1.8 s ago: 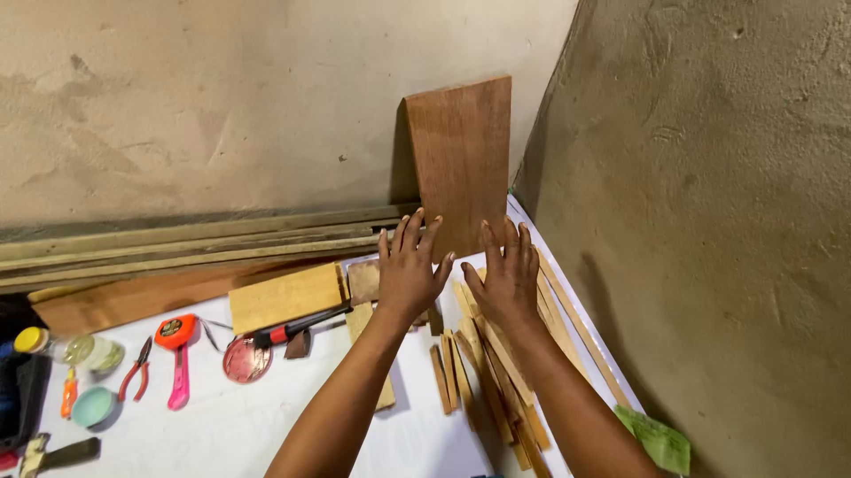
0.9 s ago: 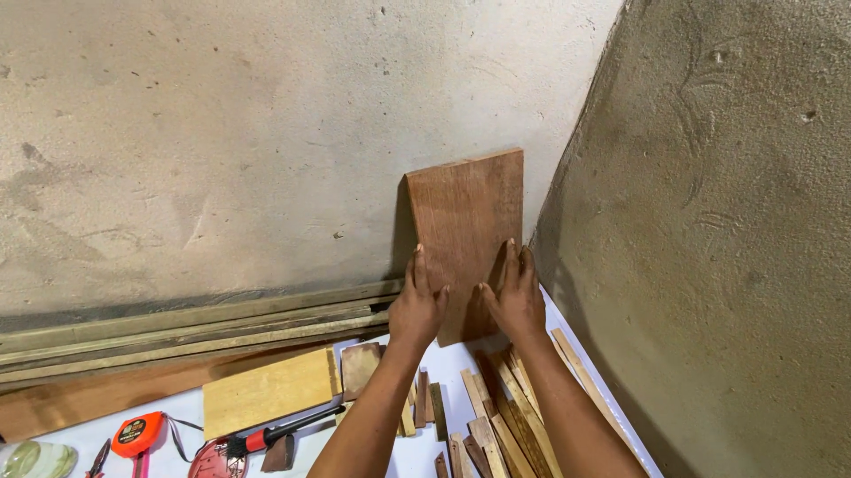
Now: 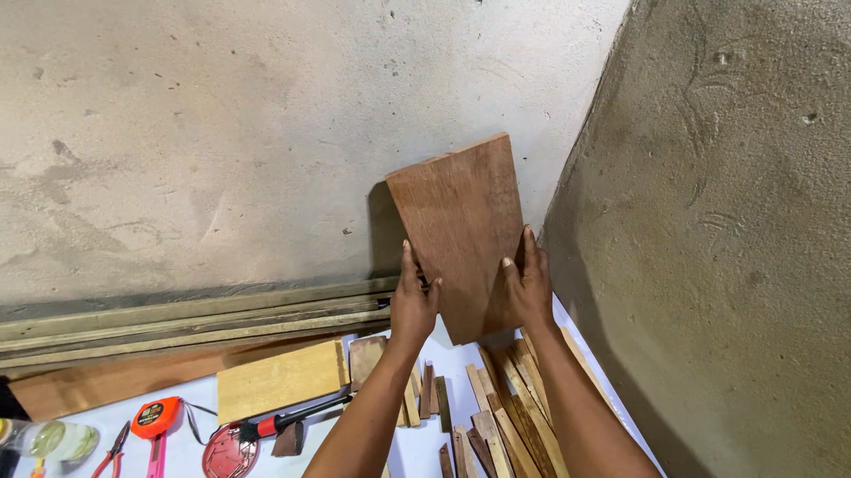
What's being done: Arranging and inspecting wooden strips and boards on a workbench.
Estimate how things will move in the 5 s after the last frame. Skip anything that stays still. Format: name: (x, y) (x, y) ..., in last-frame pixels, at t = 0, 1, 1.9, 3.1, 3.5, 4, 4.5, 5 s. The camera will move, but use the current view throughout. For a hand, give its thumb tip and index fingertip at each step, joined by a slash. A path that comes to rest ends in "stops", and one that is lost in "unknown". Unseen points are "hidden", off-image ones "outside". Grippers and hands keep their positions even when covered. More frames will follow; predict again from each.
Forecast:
wide brown wooden board: (461, 236) (408, 385) outside outside outside outside stops
left hand: (437, 279)/(401, 241) (356, 411)/(363, 392) outside outside outside outside outside outside
right hand: (505, 260)/(529, 226) (479, 362)/(491, 336) outside outside outside outside outside outside

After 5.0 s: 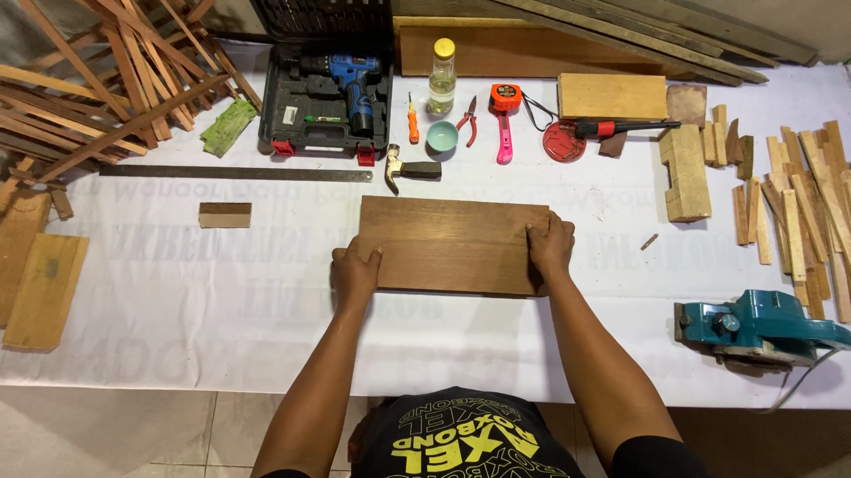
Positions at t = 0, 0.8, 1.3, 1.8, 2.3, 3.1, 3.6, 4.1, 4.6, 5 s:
wide brown wooden board: (455, 247) (471, 248) (458, 247) (457, 246) (457, 245) (409, 250) stops
left hand: (379, 251)/(358, 236) (400, 258)/(377, 241) (385, 256)/(361, 239) (385, 257)/(359, 240) (413, 263)/(385, 235) (593, 269)/(586, 230) (697, 279)/(699, 242) outside outside outside/(838, 201)
right hand: (528, 225)/(552, 214) (547, 223)/(568, 214) (534, 227)/(554, 214) (531, 230)/(555, 212) (535, 240)/(555, 217) (635, 268)/(658, 236) (721, 274)/(758, 243) outside outside (841, 245)/outside

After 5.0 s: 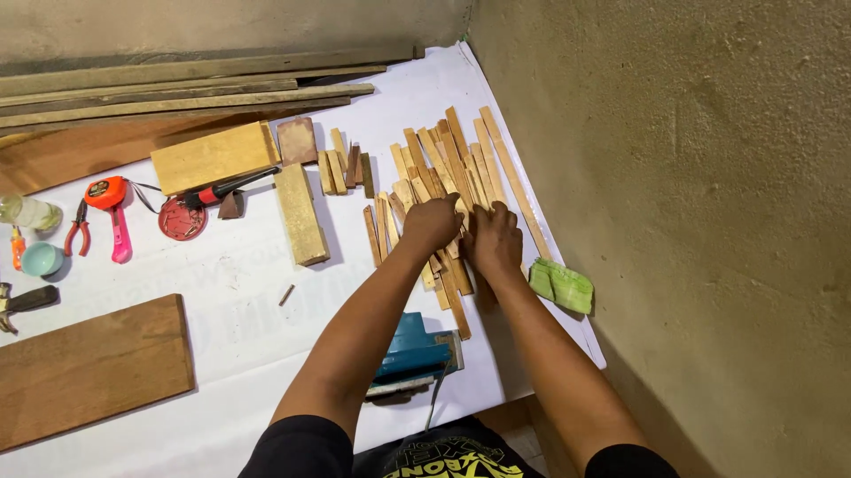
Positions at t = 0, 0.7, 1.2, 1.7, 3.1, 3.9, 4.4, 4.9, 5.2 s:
long pale wooden strip: hidden hidden hidden hidden hidden (458, 183) (450, 178) (448, 204) (446, 206)
broad pinkish wooden strip: hidden (464, 223) (464, 226) (469, 173) (498, 198) stops
short pale wooden strip: hidden hidden hidden hidden (471, 195) (453, 190) (442, 175) (458, 197) (476, 194)
left hand: (462, 215)/(455, 191) (462, 205)/(441, 190) (459, 210)/(452, 201) (459, 168)/(458, 149) (453, 221)/(442, 215) (458, 213)/(449, 204) (460, 199)/(449, 193) (442, 219)/(438, 206) (441, 219)/(426, 215)
right hand: (467, 238)/(477, 205) (478, 215)/(482, 192) (481, 216)/(490, 196) (477, 200)/(468, 197) (464, 233)/(471, 222) (476, 223)/(483, 200) (468, 223)/(475, 203) (464, 235)/(470, 217) (473, 222)/(472, 213)

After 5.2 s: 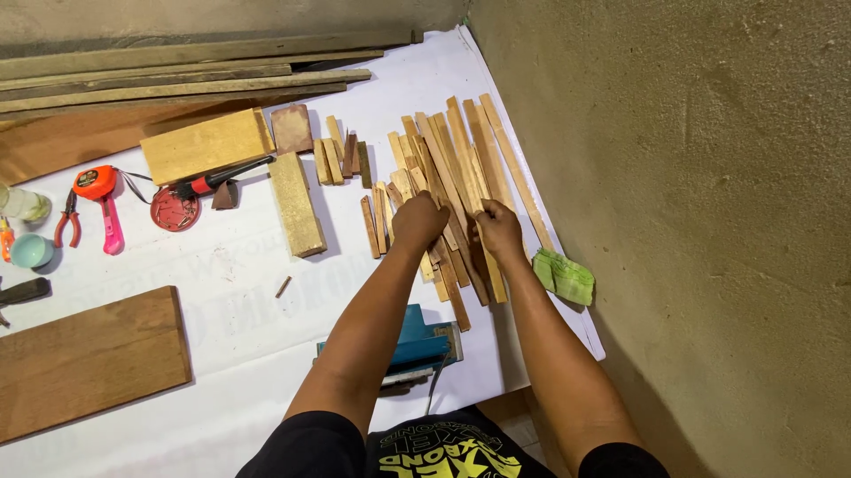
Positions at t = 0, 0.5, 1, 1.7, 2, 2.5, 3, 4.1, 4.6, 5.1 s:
long golden wooden strip: (481, 219) (469, 163) (457, 216) (464, 188) (463, 180) (448, 182) (413, 219) (102, 356) outside outside
left hand: (444, 209)/(429, 205) (464, 165)/(463, 156) (459, 197)/(449, 193) (459, 181)/(455, 172) (457, 176)/(453, 165) (449, 189)/(428, 180) (392, 214)/(392, 194) (124, 332)/(99, 315) (19, 368)/outside outside
right hand: (476, 212)/(475, 203) (479, 191)/(479, 178) (457, 220)/(465, 202) (481, 208)/(464, 200) (486, 215)/(468, 205) (479, 224)/(483, 204) (450, 233)/(453, 215) (190, 328)/(182, 311) (68, 353)/(55, 339) outside

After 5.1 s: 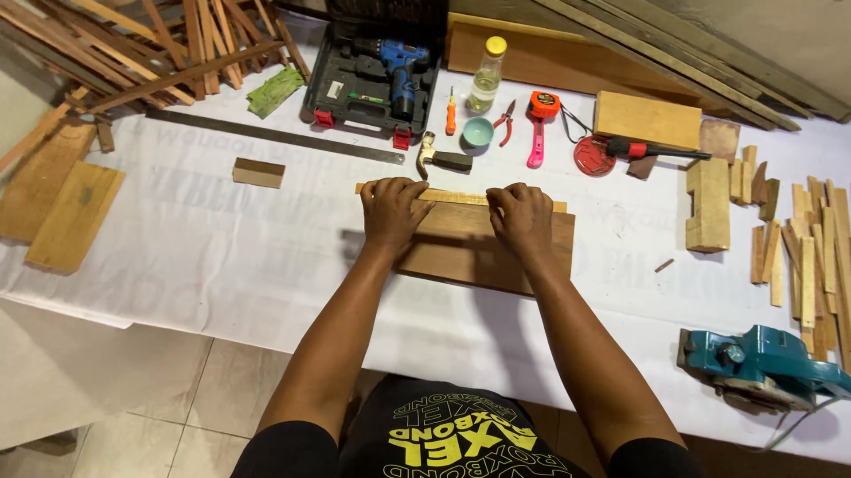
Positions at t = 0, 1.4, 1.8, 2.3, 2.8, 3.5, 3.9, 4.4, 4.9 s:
long golden wooden strip: (460, 198) (296, 214) (299, 221) (306, 241) stops
left hand: (433, 206)/(424, 187) (295, 249)/(283, 224) (300, 255)/(288, 227) (327, 233)/(311, 201) (446, 227)/(442, 192) (570, 255)/(578, 222) (624, 254)/(638, 224) (758, 270)/(778, 241) (846, 285)/outside
right hand: (491, 204)/(491, 194) (309, 189)/(297, 178) (312, 199)/(296, 188) (338, 200)/(329, 179) (454, 223)/(463, 199) (582, 262)/(600, 237) (632, 260)/(657, 236) (784, 278)/(817, 247) outside

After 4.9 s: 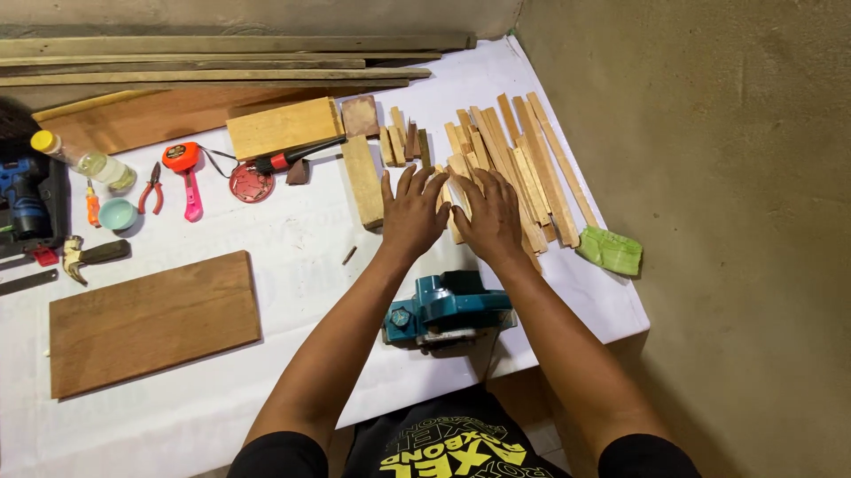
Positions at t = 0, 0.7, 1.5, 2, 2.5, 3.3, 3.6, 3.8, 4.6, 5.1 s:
long pale wooden strip: hidden hidden (500, 156) (498, 157) (445, 199) (341, 246) (274, 258) (232, 269) (145, 284) (44, 302)
left hand: (446, 205)/(443, 173) (503, 169)/(498, 149) (504, 167)/(497, 155) (493, 164)/(494, 138) (441, 209)/(426, 189) (334, 253)/(323, 239) (270, 268)/(257, 263) (223, 279)/(210, 275) (127, 302)/(131, 286) (42, 318)/(41, 306)
right hand: (457, 211)/(462, 177) (513, 176)/(517, 154) (508, 174)/(514, 156) (510, 177)/(509, 153) (463, 210)/(459, 190) (358, 250)/(351, 233) (294, 262)/(286, 246) (251, 274)/(243, 257) (155, 276)/(144, 266) (51, 298)/(38, 291)

